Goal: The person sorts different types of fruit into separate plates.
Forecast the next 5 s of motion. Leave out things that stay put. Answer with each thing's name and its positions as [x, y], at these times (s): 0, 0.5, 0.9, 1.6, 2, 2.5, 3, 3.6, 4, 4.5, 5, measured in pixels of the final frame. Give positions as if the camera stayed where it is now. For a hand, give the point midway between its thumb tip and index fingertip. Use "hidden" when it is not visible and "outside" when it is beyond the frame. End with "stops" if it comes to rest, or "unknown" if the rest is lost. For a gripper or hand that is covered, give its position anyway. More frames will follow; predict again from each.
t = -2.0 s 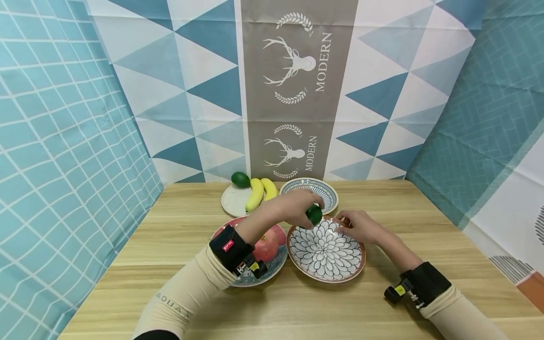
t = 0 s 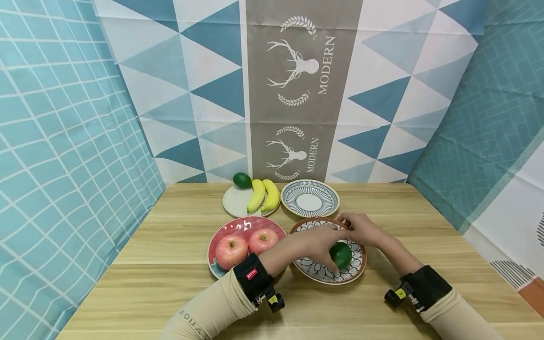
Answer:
left hand: [343, 257] [336, 253] [327, 242] [312, 205] [298, 187] [280, 173] [265, 167] [251, 164] [242, 165] [239, 174] [240, 177]

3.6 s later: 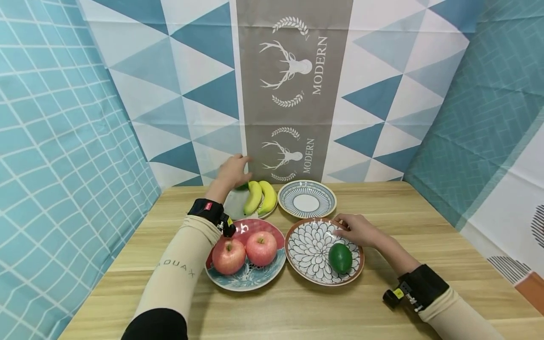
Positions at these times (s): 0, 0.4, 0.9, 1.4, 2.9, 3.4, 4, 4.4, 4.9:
green avocado: [241, 185] [241, 185] [242, 183] [242, 183] [245, 184] [241, 182] [246, 177] [249, 174] [257, 174]
left hand: [246, 166] [238, 167] [235, 176] [236, 180] [239, 184] [237, 183] [242, 177] [246, 173] [255, 176]

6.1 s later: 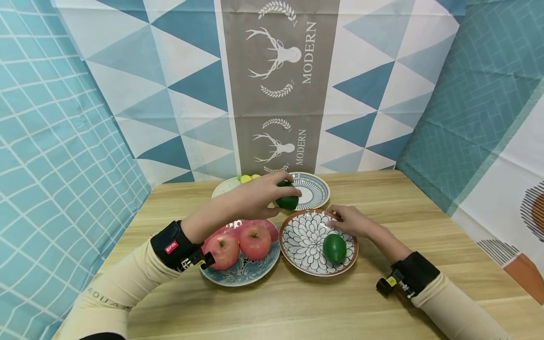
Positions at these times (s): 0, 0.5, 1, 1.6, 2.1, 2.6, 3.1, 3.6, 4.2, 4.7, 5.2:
green avocado: [286, 197] [299, 216] [305, 232] [307, 247] stops
left hand: [287, 205] [300, 225] [306, 240] [308, 257] [308, 260] [309, 257] [298, 234] [270, 199] [255, 173] [244, 173] [237, 174]

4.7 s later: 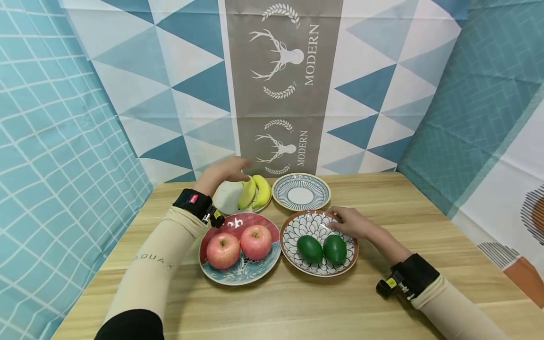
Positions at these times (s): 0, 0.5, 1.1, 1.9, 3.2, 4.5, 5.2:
yellow banana: [248, 193] [248, 193] [254, 193] [248, 188] [244, 187] [244, 184] [239, 183]
left hand: [246, 173] [239, 174] [244, 182] [238, 188] stops
right hand: [323, 223] [324, 222] [324, 222] [324, 222] [324, 222] [326, 183] [320, 186]

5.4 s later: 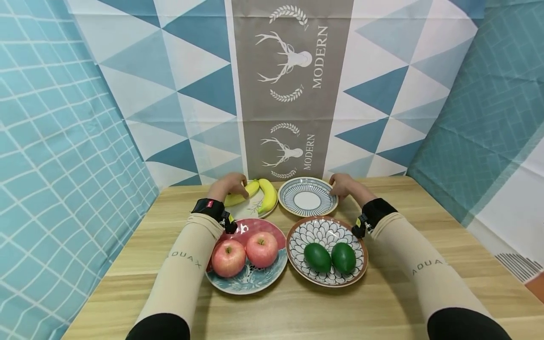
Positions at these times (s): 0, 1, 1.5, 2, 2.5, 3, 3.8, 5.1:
yellow banana: [243, 195] [243, 194] [248, 187] [266, 180] [288, 182] [306, 191] [309, 204] [307, 206]
left hand: [242, 192] [240, 193] [244, 188] [263, 181] [285, 182] [303, 192] [305, 204] [300, 199]

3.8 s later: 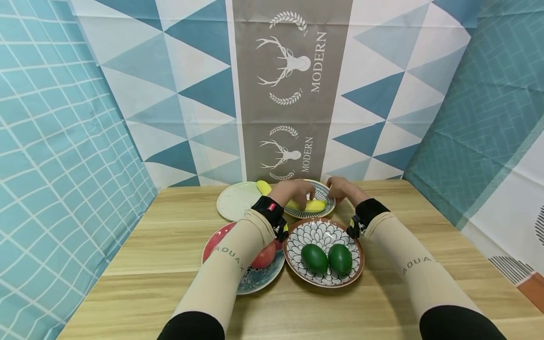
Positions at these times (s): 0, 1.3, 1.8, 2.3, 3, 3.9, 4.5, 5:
yellow banana: [264, 188] [264, 188] [264, 188] [269, 201] [261, 200] [253, 199] [262, 194] [281, 182]
left hand: [302, 206] [298, 201] [272, 186] [264, 192] [250, 200] [250, 195] [251, 194] [270, 184]

